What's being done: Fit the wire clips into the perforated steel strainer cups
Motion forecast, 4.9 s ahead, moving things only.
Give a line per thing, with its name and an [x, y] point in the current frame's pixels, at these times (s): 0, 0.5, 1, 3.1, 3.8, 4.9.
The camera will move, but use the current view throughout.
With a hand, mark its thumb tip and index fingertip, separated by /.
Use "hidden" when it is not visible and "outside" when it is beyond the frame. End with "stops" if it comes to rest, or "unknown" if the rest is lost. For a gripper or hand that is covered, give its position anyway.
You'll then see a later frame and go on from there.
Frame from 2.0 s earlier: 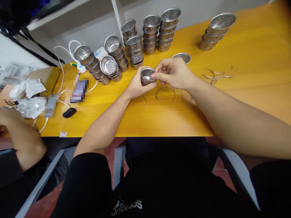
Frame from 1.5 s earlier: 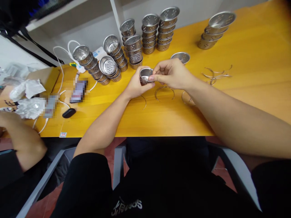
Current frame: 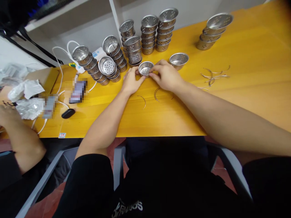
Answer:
perforated steel strainer cup: [179, 61] [174, 62] [150, 65] [136, 68] [148, 73] [145, 73]
curved wire clip: hidden hidden hidden [159, 73] [156, 66] [148, 70]
left hand: [144, 79]/[140, 69] [147, 74]/[141, 66] [152, 79]/[144, 59] [146, 78]/[134, 58] [153, 82]/[148, 63] [149, 83]/[148, 66]
right hand: [148, 74]/[146, 71] [169, 63]/[171, 63] [155, 69]/[148, 69] [156, 81]/[157, 76] [147, 67]/[152, 69] [146, 76]/[149, 72]

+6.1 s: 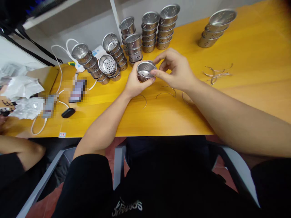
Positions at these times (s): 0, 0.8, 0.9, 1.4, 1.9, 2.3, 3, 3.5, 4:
perforated steel strainer cup: [148, 70] [148, 70] [148, 70] [148, 70] [151, 75] [151, 65] stops
perforated steel strainer cup: [146, 71] [159, 52] [161, 53] [152, 65] [151, 67] [150, 56] stops
perforated steel strainer cup: [213, 32] [213, 32] [213, 32] [213, 32] [213, 32] [213, 32] [213, 33] [212, 34] [190, 49]
perforated steel strainer cup: [207, 41] [207, 41] [207, 41] [207, 41] [207, 41] [207, 41] [206, 42] [206, 42] [185, 59]
left hand: [153, 78]/[148, 62] [151, 77]/[140, 55] [149, 79]/[139, 57] [149, 81]/[142, 61] [145, 74]/[143, 70] [148, 81]/[148, 72] [149, 84]/[150, 76] stops
right hand: [147, 76]/[151, 66] [156, 64]/[156, 60] [156, 63]/[157, 58] [148, 75]/[152, 68] [147, 80]/[152, 57] [150, 72]/[158, 56] [187, 47]/[190, 34] [200, 42]/[208, 36] unknown

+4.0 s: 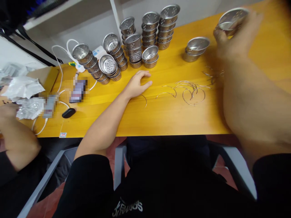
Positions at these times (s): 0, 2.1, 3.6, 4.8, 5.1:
curved wire clip: hidden hidden [164, 70] [156, 65] [156, 67]
left hand: [149, 84]/[150, 77] [155, 81]/[148, 66] [153, 82]/[147, 64] [152, 82]/[147, 64] [155, 86]/[150, 65]

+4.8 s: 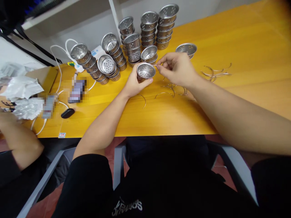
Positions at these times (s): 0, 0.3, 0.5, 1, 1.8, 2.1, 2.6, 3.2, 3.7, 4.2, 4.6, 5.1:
perforated steel strainer cup: [146, 72] [149, 75] [149, 75] [146, 75] [147, 76] [146, 74] [145, 74] [147, 71] [155, 39] [147, 51] [149, 49] [149, 49]
perforated steel strainer cup: [186, 50] [186, 50] [186, 50] [186, 50] [186, 50] [186, 50] [186, 50] [186, 50] [186, 50] [186, 50] [186, 50] [167, 59]
perforated steel strainer cup: [180, 62] [180, 62] [180, 62] [180, 62] [180, 62] [180, 62] [180, 62] [180, 62] [180, 62] [180, 62] [180, 62] [161, 69]
curved wire clip: [155, 65] [155, 67] [155, 68] [151, 72] [149, 76] [148, 74] [148, 74] hidden hidden hidden hidden hidden
left hand: [150, 82]/[145, 64] [154, 86]/[149, 65] [155, 89]/[149, 65] [153, 81]/[151, 71] [153, 87]/[151, 70] [152, 84]/[147, 67] [151, 83]/[146, 66] [151, 81]/[146, 63] [149, 79]/[146, 69] [150, 79]/[148, 70] [149, 79]/[148, 70] [149, 82]/[148, 67]
right hand: [149, 70]/[155, 70] [147, 69]/[154, 70] [147, 71]/[153, 70] [147, 74]/[152, 73] [150, 82]/[155, 76] [149, 78]/[151, 67] [149, 85]/[148, 77] [149, 85]/[150, 77] [155, 51]/[153, 46] [151, 54]/[149, 51] [181, 54]/[185, 34] [163, 69]/[165, 46]

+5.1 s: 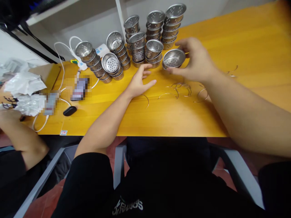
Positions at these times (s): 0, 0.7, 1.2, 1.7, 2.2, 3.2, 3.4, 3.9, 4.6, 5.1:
perforated steel strainer cup: [174, 59] [170, 62] [191, 55] stops
perforated steel strainer cup: [168, 69] [153, 74] [148, 70] [148, 71] [148, 72] [149, 72] [149, 71] [148, 71] [150, 70] [156, 74]
curved wire clip: hidden hidden hidden hidden [177, 85] [173, 71] [169, 69] [174, 58] [170, 59] [163, 67]
left hand: [153, 82]/[152, 67] [159, 84]/[155, 66] [153, 79]/[147, 60] [153, 79]/[147, 61] [153, 81]/[147, 64] [153, 82]/[147, 63] [152, 81]/[147, 63] [152, 79]/[149, 61] [153, 78]/[149, 61] [161, 84]/[155, 63]
right hand: [167, 69]/[171, 46] [162, 73]/[161, 53] [181, 64]/[193, 44] [184, 90]/[183, 84] [185, 85]/[184, 87] [175, 74]/[173, 74] [167, 71]/[166, 71] [165, 65]/[169, 62] [168, 62]/[168, 61] [156, 65]/[158, 67]

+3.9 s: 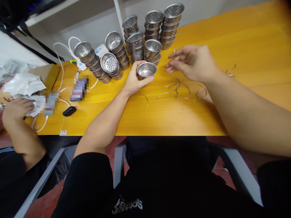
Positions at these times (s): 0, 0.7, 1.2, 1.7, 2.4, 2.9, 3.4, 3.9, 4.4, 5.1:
perforated steel strainer cup: [146, 71] [148, 70] [153, 74] [154, 75] [151, 75] [151, 75] [151, 74] [151, 75] [148, 71] [150, 71]
curved wire clip: [172, 58] [168, 59] [161, 66] [158, 68] [155, 74] [152, 76] [151, 75] [151, 76] [152, 72] hidden
left hand: [150, 79]/[147, 61] [152, 78]/[147, 60] [160, 84]/[153, 63] [161, 87]/[156, 64] [158, 87]/[155, 69] [158, 85]/[154, 69] [157, 84]/[154, 68] [158, 84]/[154, 69] [155, 78]/[149, 61] [155, 79]/[150, 61]
right hand: [163, 64]/[168, 61] [167, 61]/[166, 60] [154, 64]/[156, 67] [153, 68]/[154, 67] [158, 77]/[161, 74] [151, 81]/[159, 76] [149, 80]/[157, 76] [149, 82]/[158, 76] [151, 79]/[153, 71] [150, 85]/[151, 77]

